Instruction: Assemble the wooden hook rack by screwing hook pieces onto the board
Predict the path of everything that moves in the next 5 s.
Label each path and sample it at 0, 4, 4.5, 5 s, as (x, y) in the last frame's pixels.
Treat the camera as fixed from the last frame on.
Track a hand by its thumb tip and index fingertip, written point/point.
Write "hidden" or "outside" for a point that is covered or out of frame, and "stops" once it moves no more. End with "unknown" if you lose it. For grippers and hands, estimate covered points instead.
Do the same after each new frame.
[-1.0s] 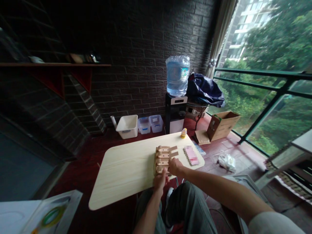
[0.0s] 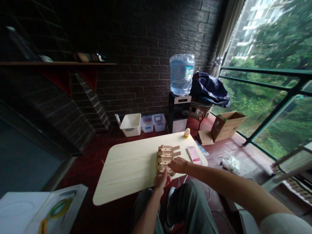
left hand: (167, 166)/(170, 178) (163, 167)/(158, 161) unknown
right hand: (172, 167)/(171, 167) (168, 171)/(168, 172) (171, 174)/(167, 170) (173, 174)/(171, 171)

